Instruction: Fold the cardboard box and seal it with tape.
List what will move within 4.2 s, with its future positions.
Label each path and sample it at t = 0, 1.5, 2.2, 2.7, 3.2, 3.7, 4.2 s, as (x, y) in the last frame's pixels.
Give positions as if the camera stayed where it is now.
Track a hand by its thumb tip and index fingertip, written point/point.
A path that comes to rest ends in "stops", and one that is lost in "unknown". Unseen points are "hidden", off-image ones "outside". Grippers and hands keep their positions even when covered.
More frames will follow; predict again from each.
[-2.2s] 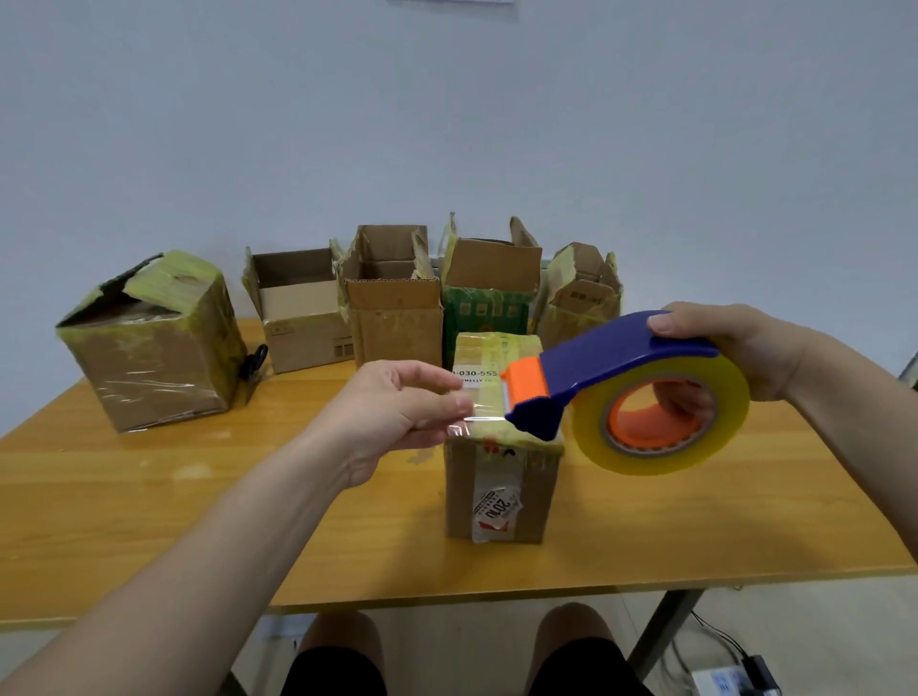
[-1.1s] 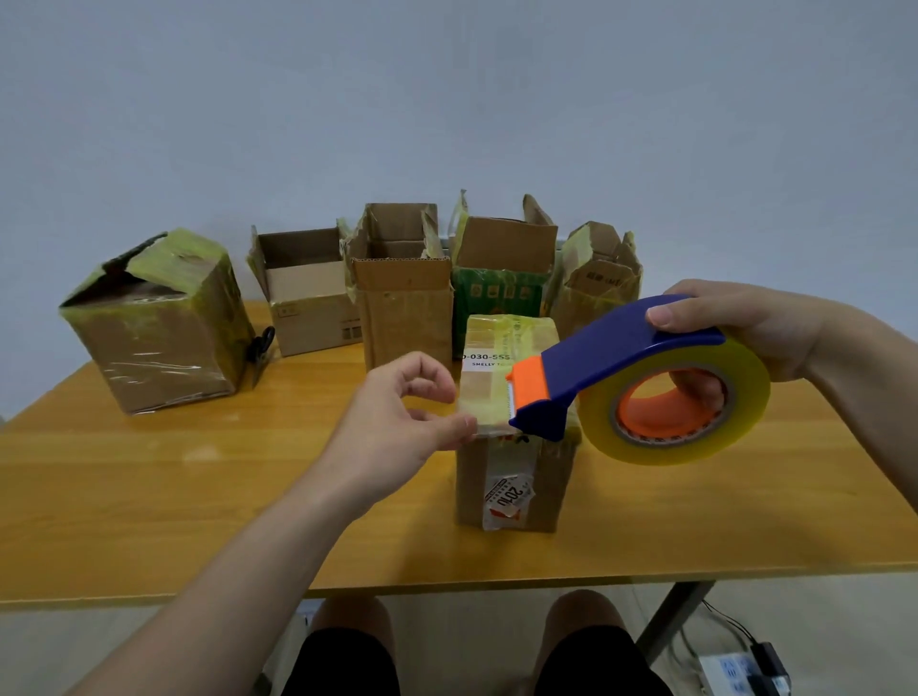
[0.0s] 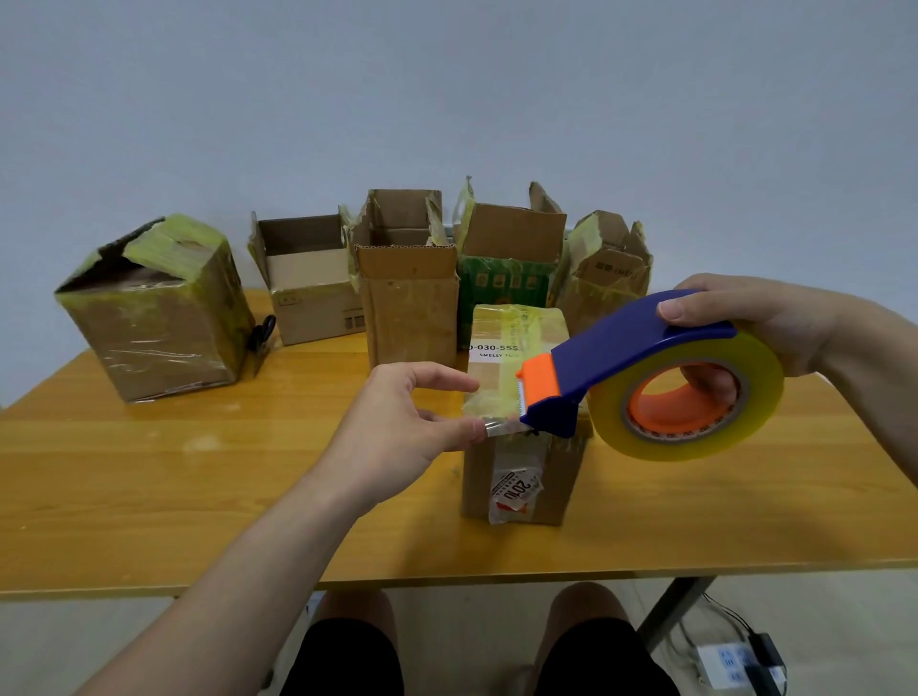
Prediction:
blue and orange tape dispenser: (660, 373) (658, 376) (674, 387) (755, 395) (756, 385) (780, 386) (674, 280)
left hand: (488, 421)/(483, 375) (478, 395)/(468, 362) (572, 304)/(567, 332) (624, 367)/(571, 349) (610, 370)/(592, 342) (630, 410)/(588, 338) (577, 353)/(548, 366)
right hand: (664, 332)/(629, 356) (675, 307)/(640, 363) (679, 349)/(667, 378) (741, 345)/(739, 393) (702, 351)/(703, 382) (713, 366)/(736, 387) (649, 226)/(660, 263)

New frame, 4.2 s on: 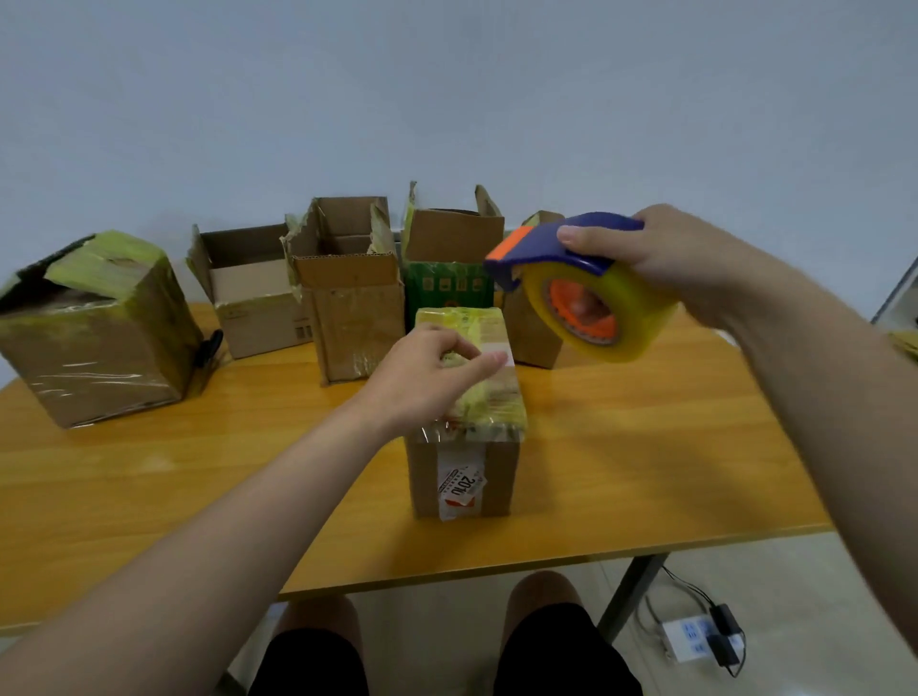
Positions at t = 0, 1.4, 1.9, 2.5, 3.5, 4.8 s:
blue and orange tape dispenser: (585, 280) (470, 273) (471, 274) (465, 276) (485, 260) (540, 326)
taped cardboard box with white labels: (465, 416) (465, 416) (465, 416) (459, 415) (386, 388) (459, 430)
left hand: (505, 353)/(483, 366) (522, 421)/(493, 421) (539, 422)/(519, 424) (416, 417)/(417, 404) (285, 397)/(314, 385) (419, 306)/(446, 330)
right hand: (556, 231)/(575, 264) (480, 263)/(470, 268) (483, 266)/(470, 272) (474, 270)/(464, 275) (504, 225)/(487, 236) (568, 277)/(554, 319)

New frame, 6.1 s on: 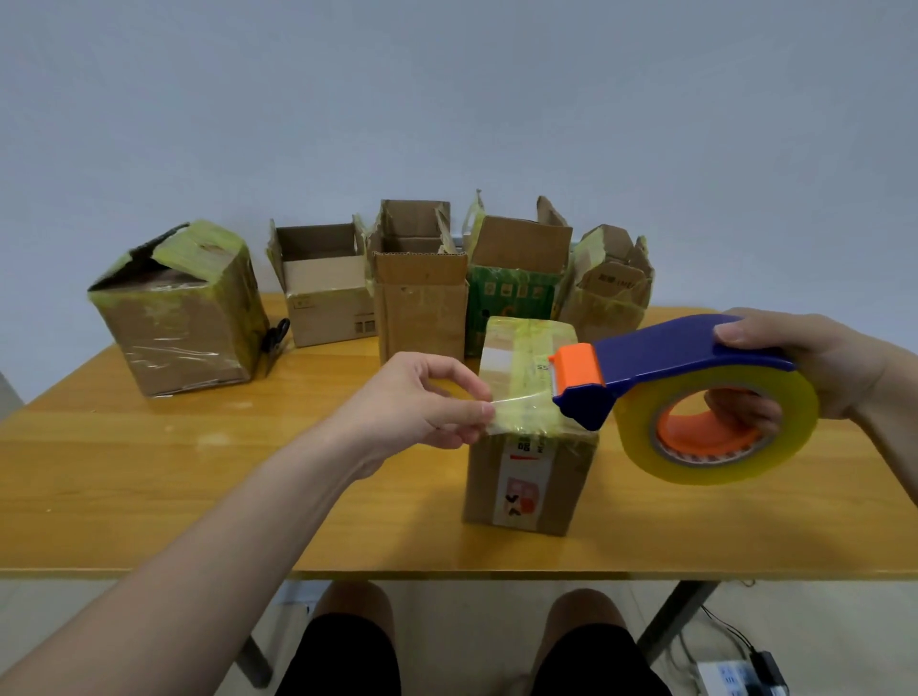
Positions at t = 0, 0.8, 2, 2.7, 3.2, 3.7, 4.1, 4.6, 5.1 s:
blue and orange tape dispenser: (691, 395) (698, 401) (688, 402) (745, 427) (758, 417) (711, 456) (661, 293) (538, 277) (526, 282)
left hand: (494, 410)/(489, 401) (490, 401)/(467, 367) (575, 293)/(579, 318) (642, 384)/(615, 348) (634, 400)/(627, 366) (622, 418)/(633, 359) (593, 361)/(569, 399) (587, 436)/(573, 423) (612, 443)/(595, 431)
right hand: (730, 346)/(668, 386) (720, 353)/(693, 400) (716, 369)/(677, 389) (771, 398)/(727, 429) (717, 381)/(704, 406) (607, 425)/(656, 430) (621, 256)/(667, 290) (533, 277)/(537, 299) (524, 271)/(541, 309)

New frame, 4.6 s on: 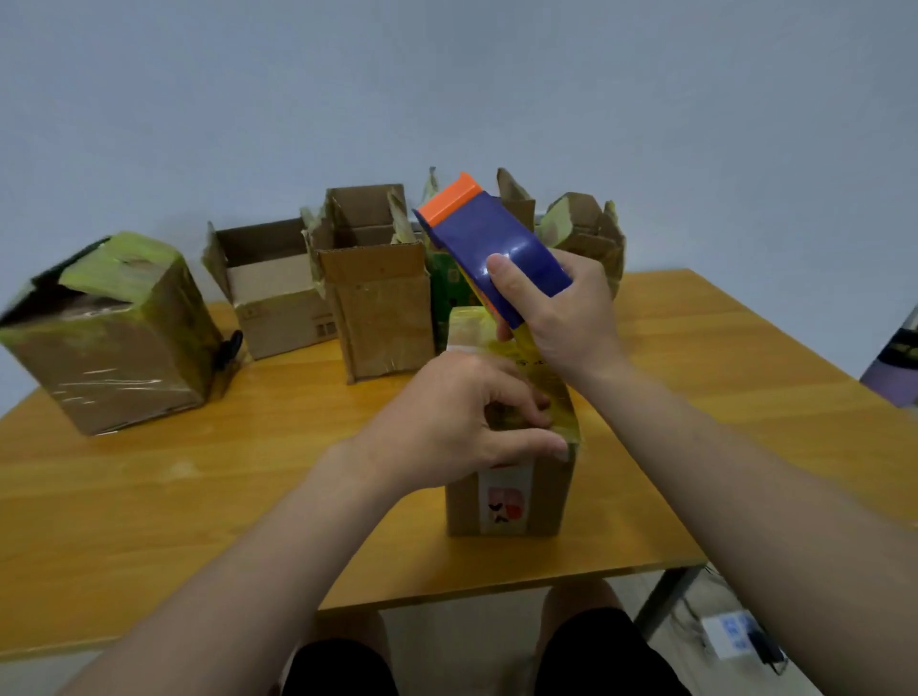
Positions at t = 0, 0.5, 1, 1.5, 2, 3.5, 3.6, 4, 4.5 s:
blue and orange tape dispenser: (496, 263) (484, 269) (480, 272) (450, 293) (450, 293) (517, 261) (517, 260) (545, 261) (546, 262)
left hand: (565, 439)/(551, 422) (594, 440)/(576, 427) (554, 449)/(551, 431) (463, 420)/(473, 405) (427, 404)/(468, 406) (604, 437)/(555, 436) (592, 430)/(556, 434) (564, 397)/(525, 420) (439, 390)/(481, 376)
right hand: (490, 263)/(498, 288) (481, 257)/(504, 298) (470, 279)/(488, 304) (443, 311)/(468, 310) (442, 313)/(464, 305) (520, 266)/(509, 288) (519, 266)/(511, 289) (550, 265)/(531, 278) (535, 278)/(522, 291)

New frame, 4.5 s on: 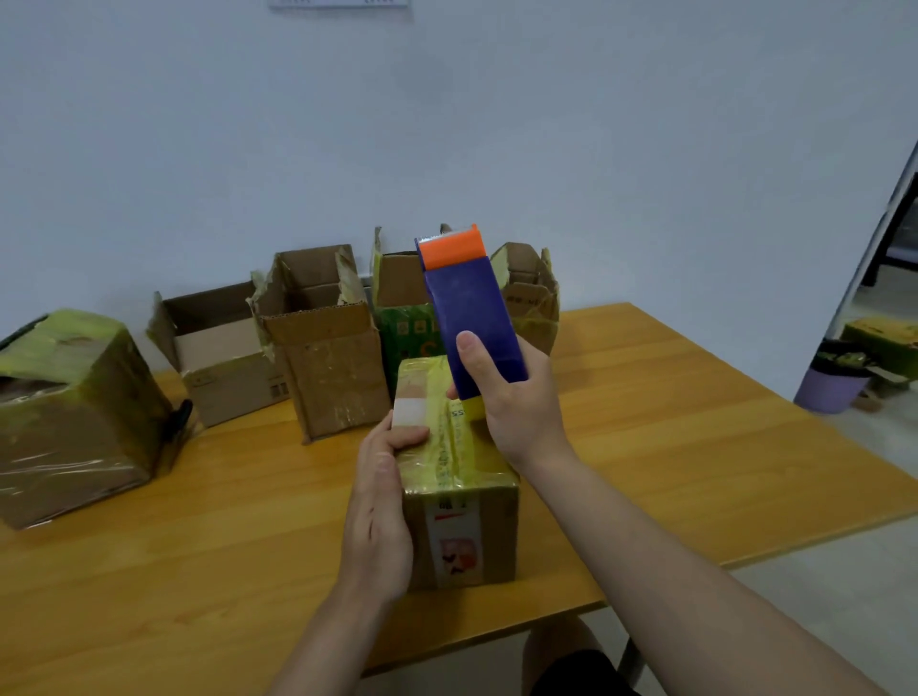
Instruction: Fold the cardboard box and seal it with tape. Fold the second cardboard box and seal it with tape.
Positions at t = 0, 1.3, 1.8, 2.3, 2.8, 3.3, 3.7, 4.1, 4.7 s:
blue and orange tape dispenser: (472, 319) (667, 302) (671, 268) (645, 243) (681, 234) (642, 262) (578, 280) (555, 311) (552, 309)
taped cardboard box with white labels: (456, 475) (686, 445) (658, 361) (629, 324) (618, 311) stops
narrow brown cardboard box with yellow tape: (525, 301) (525, 301) (525, 301) (525, 301) (525, 301) (518, 343) (512, 426) (489, 458) (481, 465)
left hand: (382, 448)/(424, 428) (681, 491)/(641, 398) (666, 393)/(629, 330) (644, 353)/(612, 302) (630, 325)/(618, 301) (514, 314)/(525, 317) (539, 399)/(556, 381) (524, 433)/(518, 372) (485, 438)/(502, 299)
right hand: (461, 335)/(455, 346) (658, 298)/(660, 321) (661, 269)/(664, 280) (633, 244)/(635, 256) (664, 241)/(661, 249) (635, 245)/(630, 264) (520, 290)/(577, 317) (516, 350)/(553, 350) (517, 351)/(540, 345)

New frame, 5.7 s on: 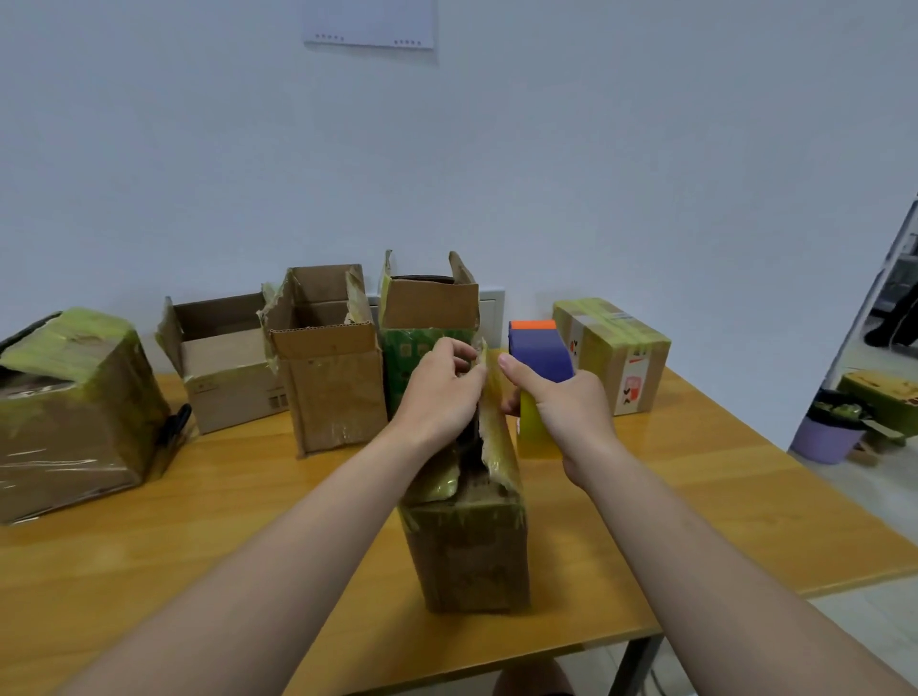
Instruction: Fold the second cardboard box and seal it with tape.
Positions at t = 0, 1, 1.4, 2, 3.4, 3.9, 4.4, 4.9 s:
blue and orange tape dispenser: (541, 376) (561, 329) (482, 369) (456, 376) (503, 374) (495, 360) (475, 378) (474, 379)
narrow brown cardboard box with yellow tape: (466, 495) (455, 483) (452, 491) (448, 490) (448, 487) (451, 492) stops
left hand: (485, 359)/(478, 353) (445, 474)/(509, 406) (459, 485)/(442, 445) (422, 489)/(397, 427) (352, 423)/(340, 404) (395, 454)/(409, 431) (361, 346)/(387, 366) (382, 388)/(400, 379)
right hand: (507, 356)/(522, 383) (561, 291)/(543, 326) (505, 318)/(480, 340) (475, 311)/(453, 354) (532, 321)/(505, 339) (524, 305)/(487, 321) (506, 334)/(471, 347) (511, 340)/(472, 350)

